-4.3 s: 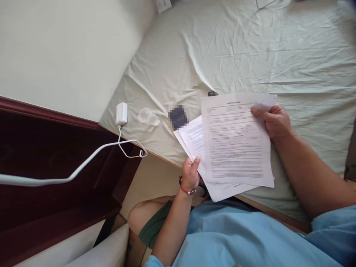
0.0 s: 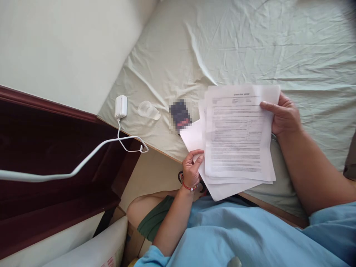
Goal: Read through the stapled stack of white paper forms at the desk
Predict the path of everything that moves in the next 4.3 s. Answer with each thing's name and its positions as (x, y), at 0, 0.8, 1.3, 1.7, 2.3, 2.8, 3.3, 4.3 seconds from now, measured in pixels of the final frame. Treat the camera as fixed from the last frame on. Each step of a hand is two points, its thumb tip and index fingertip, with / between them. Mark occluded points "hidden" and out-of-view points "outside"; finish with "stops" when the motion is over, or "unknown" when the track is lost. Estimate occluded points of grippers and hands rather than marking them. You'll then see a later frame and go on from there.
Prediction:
stack of white paper forms: (236, 141) (237, 151) (234, 154) (232, 152) stops
left hand: (202, 155)/(201, 152) (197, 152)/(193, 141) (199, 153)/(192, 140) (199, 155)/(194, 141) (195, 153)/(193, 141) (194, 153)/(191, 139) (197, 153)/(192, 140) (197, 154)/(195, 142)
right hand: (258, 105)/(262, 93) (249, 115)/(250, 107) (244, 118)/(244, 112) (242, 117)/(243, 112) (245, 113)/(246, 112) (241, 116)/(242, 117) (238, 117)/(240, 119) (242, 112)/(244, 119)

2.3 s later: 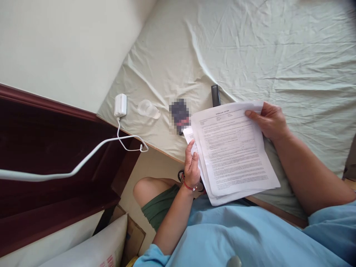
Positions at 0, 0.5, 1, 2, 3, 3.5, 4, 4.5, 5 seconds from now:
stack of white paper forms: (233, 153) (234, 153) (232, 154) (232, 153) (242, 145) (234, 154) (231, 157) (238, 159) (244, 164)
left hand: (195, 152)/(193, 140) (194, 152)/(191, 138) (198, 153)/(192, 139) (197, 154)/(196, 141) (196, 153)/(190, 139) (196, 153)/(190, 138) (202, 155)/(191, 138) (209, 156)/(210, 142) (217, 157)/(226, 157)
right hand: (246, 112)/(247, 111) (241, 115)/(242, 116) (239, 117)/(240, 119) (242, 112)/(245, 119) (267, 99)/(265, 98) (243, 112)/(244, 117) (237, 118)/(237, 123) (239, 120)/(230, 116) (222, 117)/(217, 123)

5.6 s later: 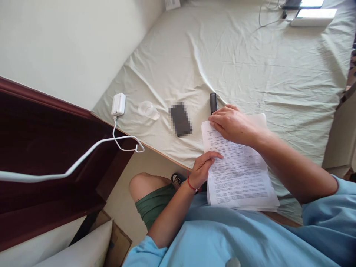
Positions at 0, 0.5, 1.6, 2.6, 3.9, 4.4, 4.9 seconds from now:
stack of white paper forms: (238, 163) (238, 168) (233, 166) (233, 164) (233, 151) (230, 159) (228, 163)
black stapler: (213, 103) (213, 103) (213, 103) (212, 103) (213, 113) (213, 106) (213, 106)
left hand: (214, 158)/(222, 160) (211, 157)/(216, 153) (205, 151)/(211, 154) (210, 151)/(211, 160) (214, 136)/(214, 141) (208, 145)/(212, 152) (202, 155)/(209, 157)
right hand: (212, 122)/(212, 130) (209, 126)/(216, 134) (202, 131)/(194, 130) (211, 117)/(212, 124) (201, 100)/(199, 97) (215, 88)/(213, 83) (254, 124)/(248, 132)

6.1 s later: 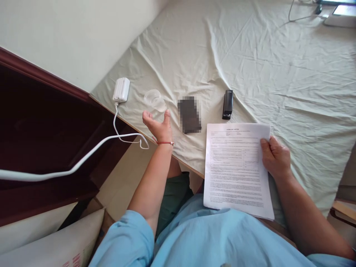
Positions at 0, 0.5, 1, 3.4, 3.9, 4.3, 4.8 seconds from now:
stack of white paper forms: (238, 168) (238, 167) (238, 168) (237, 152) (237, 148) (251, 164) (239, 168)
clear plastic cup: (155, 101) (154, 100) (153, 104) hidden hidden (177, 203) (160, 120)
left hand: (166, 112)/(147, 110) (163, 102)/(147, 98) (165, 106)/(149, 100) unknown

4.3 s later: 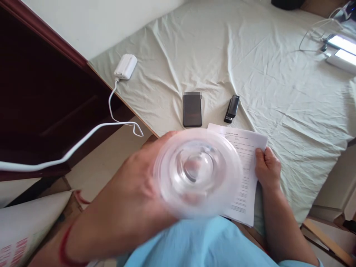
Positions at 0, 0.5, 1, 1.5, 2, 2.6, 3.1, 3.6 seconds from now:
stack of white paper forms: (243, 169) (230, 172) (229, 171) (229, 171) (234, 168) (228, 166) stops
clear plastic cup: hidden (164, 105) (160, 98) stops
left hand: (212, 190)/(208, 143) (180, 110)/(161, 99) (172, 105)/(157, 94) (175, 114)/(159, 106) (196, 145)/(195, 148) (211, 157)/(213, 166) (213, 157)/(213, 168) (215, 156)/(213, 167)
right hand: (258, 149)/(260, 159) (257, 148)/(260, 159) (257, 148)/(259, 159) (257, 148)/(259, 159) (266, 149)/(259, 148) (265, 148)/(260, 149) (256, 149)/(256, 152) (256, 150)/(258, 152)

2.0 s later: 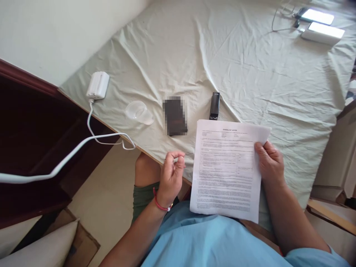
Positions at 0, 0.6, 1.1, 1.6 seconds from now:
stack of white paper forms: (229, 168) (221, 168) stops
left hand: (181, 156)/(184, 157) (200, 165)/(207, 171) (202, 164)/(207, 173) (204, 162)/(207, 172)
right hand: (255, 143)/(249, 142) (254, 143)/(250, 144) (245, 145)/(247, 147) (247, 145)/(249, 147)

